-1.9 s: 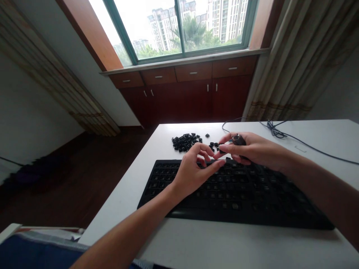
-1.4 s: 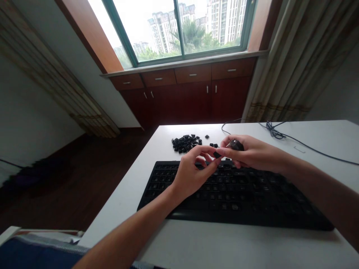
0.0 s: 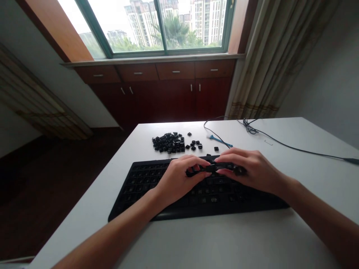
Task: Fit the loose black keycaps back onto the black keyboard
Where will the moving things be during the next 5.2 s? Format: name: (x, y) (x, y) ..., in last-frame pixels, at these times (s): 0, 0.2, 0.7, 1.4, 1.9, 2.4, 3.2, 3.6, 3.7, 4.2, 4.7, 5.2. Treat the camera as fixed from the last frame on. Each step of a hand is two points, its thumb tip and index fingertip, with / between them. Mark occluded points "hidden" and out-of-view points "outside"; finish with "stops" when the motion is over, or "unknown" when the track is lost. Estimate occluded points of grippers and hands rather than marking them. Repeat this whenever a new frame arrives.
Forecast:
small black and metal hand tool: (239, 170) (236, 179) (243, 175) (243, 174) (244, 176) (244, 177) (252, 147) (232, 153) (234, 151) (229, 158) (197, 148) (193, 149)
black keycap: (212, 168) (210, 171) (216, 174) (217, 172) (218, 174) (216, 175) hidden hidden hidden hidden hidden hidden
left hand: (209, 174)/(210, 167) (211, 176)/(211, 169) (209, 176)/(212, 173) (208, 176)/(212, 175) (209, 176)/(212, 174) (209, 176)/(212, 174) (205, 170)/(209, 164) (206, 170)/(209, 164) (203, 167)/(207, 161) (167, 137)/(173, 134) (171, 153)/(176, 146) (180, 151)/(184, 148)
right hand: (225, 171)/(217, 162) (224, 178)/(211, 170) (230, 178)/(223, 177) (230, 176)/(226, 177) (231, 177)/(229, 179) (230, 178)/(225, 176) (216, 143)/(233, 166) (213, 146)/(229, 168) (211, 149)/(226, 169) (208, 155)/(223, 172) (188, 151)/(187, 148) (184, 153)/(187, 151)

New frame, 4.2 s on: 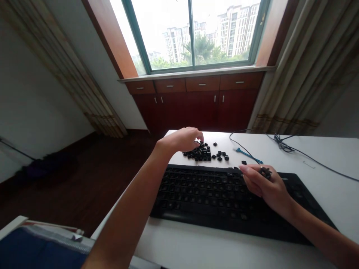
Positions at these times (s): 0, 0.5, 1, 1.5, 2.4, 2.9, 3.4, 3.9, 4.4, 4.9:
small black and metal hand tool: (265, 173) (226, 158) (220, 158) (221, 157) (249, 154) (250, 154) (256, 155) (284, 153) (275, 168) (258, 191)
black keycap: hidden (212, 156) (210, 160) (212, 159) (231, 154) (228, 154) (226, 157) (227, 161) (226, 165) (222, 182)
left hand: (198, 144)/(203, 142) (200, 159)/(204, 154) (207, 159)/(211, 156) (208, 159)/(210, 159) (225, 156)/(229, 150) (223, 158)/(226, 156) (222, 161)/(228, 157) (224, 165)/(232, 163) (226, 172)/(232, 167) (221, 190)/(222, 179)
right hand: (241, 167)/(256, 187) (217, 160)/(215, 157) (212, 162)/(214, 160) (213, 160)/(216, 159) (233, 150)/(232, 158) (233, 153)/(231, 159) (235, 156)/(233, 159) (262, 150)/(262, 150) (261, 166)/(257, 162) (242, 188)/(235, 175)

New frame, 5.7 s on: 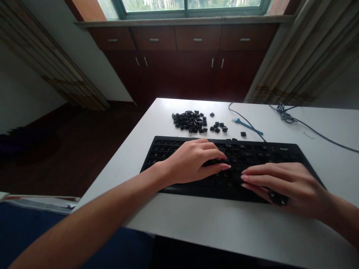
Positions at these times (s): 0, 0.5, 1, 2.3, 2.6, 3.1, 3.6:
small black and metal hand tool: (278, 198) (280, 205) hidden hidden (322, 175) (309, 168) (273, 203)
right hand: (255, 184)/(245, 180) (258, 191)/(247, 189) unknown

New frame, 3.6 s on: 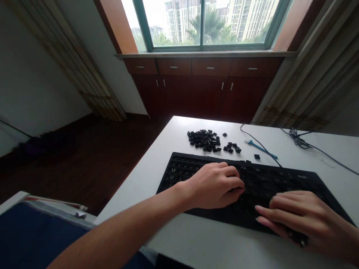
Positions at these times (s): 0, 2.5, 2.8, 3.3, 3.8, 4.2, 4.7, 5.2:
small black and metal hand tool: (297, 238) (332, 201) outside (321, 182) (287, 219) (292, 215) (301, 206) (299, 203)
black keycap: hidden (191, 139) (191, 140) (206, 141) (256, 190) (257, 190) (269, 182) (266, 181)
left hand: (245, 192)/(244, 190) (194, 143)/(194, 140) (193, 143)/(194, 141) (210, 145)/(207, 140) (257, 196)/(254, 191) (259, 201)/(257, 196) (256, 195)/(256, 183) (247, 167)/(254, 174)
right hand: (269, 217)/(259, 213) (291, 185)/(292, 187) (329, 154)/(318, 165) (295, 169)/(292, 165) (265, 201)/(258, 187) (267, 199)/(261, 190) (276, 193)/(278, 183) (275, 191)/(272, 182)

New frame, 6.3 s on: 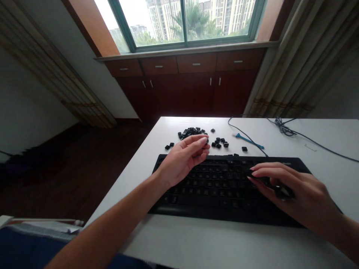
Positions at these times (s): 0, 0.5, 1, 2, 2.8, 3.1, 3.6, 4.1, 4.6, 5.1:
small black and metal hand tool: (283, 192) (283, 188) (277, 194) (229, 205) (229, 206) (229, 202) (227, 173) (227, 165) (221, 166) (217, 166)
black keycap: (250, 173) (253, 172) (245, 176) (204, 192) (205, 193) (202, 195) hidden hidden hidden hidden
black keycap: (206, 140) (210, 144) (208, 143) (192, 155) (193, 156) (193, 156) (193, 152) (195, 151) (195, 160) (194, 161)
left hand: (205, 142)/(208, 138) (208, 144)/(212, 141) (208, 143)/(210, 141) (195, 157)/(198, 153) (195, 157)/(199, 154) (195, 157)/(199, 153) (195, 156)/(198, 151) (196, 158)/(198, 149) (195, 168)/(198, 156) (191, 165)/(199, 160)
right hand: (260, 183)/(256, 177) (261, 180)/(256, 164) (257, 186)/(250, 181) (216, 199)/(207, 200) (215, 200)/(208, 200) (212, 198)/(208, 192) (187, 163)/(213, 198) (196, 158)/(216, 188) (205, 168)/(191, 158) (199, 167)/(196, 159)

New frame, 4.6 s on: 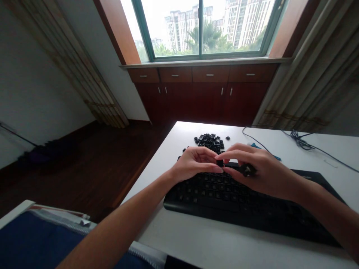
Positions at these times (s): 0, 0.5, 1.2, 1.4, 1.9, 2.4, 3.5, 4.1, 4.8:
small black and metal hand tool: (248, 170) (244, 170) (247, 180) (239, 183) (212, 200) (210, 208) (213, 206) (193, 175) (202, 169)
black keycap: (220, 163) (219, 163) (217, 168) (212, 171) (196, 193) (194, 193) (195, 193) hidden hidden
left hand: (220, 170)/(220, 160) (217, 167)/(222, 163) (214, 165)/(217, 177) (207, 142)/(212, 158) (203, 141)/(204, 151) (205, 143)/(205, 153) (195, 136)/(197, 147) (186, 131)/(190, 143) (186, 131)/(189, 142)
right hand: (230, 171)/(218, 161) (226, 169)/(222, 162) (226, 174)/(215, 168) (218, 179)/(210, 171) (204, 194)/(198, 195) (201, 196)/(196, 195) (203, 199)/(198, 198) (174, 162)/(194, 188) (177, 164)/(197, 188)

